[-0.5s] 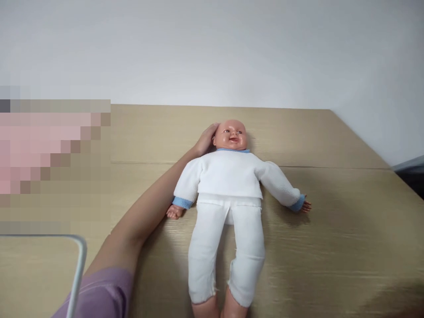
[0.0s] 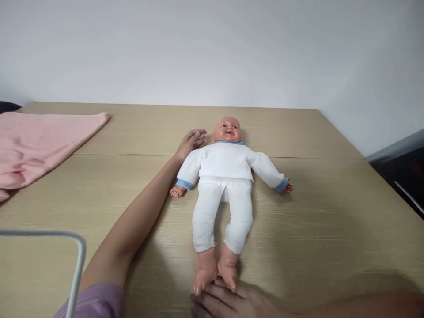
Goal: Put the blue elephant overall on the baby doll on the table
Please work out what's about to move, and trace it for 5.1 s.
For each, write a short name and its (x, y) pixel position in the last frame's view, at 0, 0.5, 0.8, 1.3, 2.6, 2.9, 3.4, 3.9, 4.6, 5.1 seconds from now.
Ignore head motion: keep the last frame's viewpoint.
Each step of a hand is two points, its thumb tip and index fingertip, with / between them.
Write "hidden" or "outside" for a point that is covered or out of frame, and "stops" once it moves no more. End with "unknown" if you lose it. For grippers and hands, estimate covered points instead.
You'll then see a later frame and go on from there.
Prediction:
blue elephant overall: hidden hidden outside outside outside outside hidden hidden (230, 265) (221, 237)
left hand: (200, 132)/(203, 132) (182, 143)/(184, 143) (164, 148)/(167, 150) outside outside outside outside/(244, 313) outside/(266, 269) (209, 245)/(213, 208) (222, 197)/(216, 191)
right hand: outside/(195, 312) outside/(215, 305) outside (279, 308)/(279, 290) (302, 291)/(301, 289) outside outside outside/(254, 291) (225, 221)/(207, 187) unknown

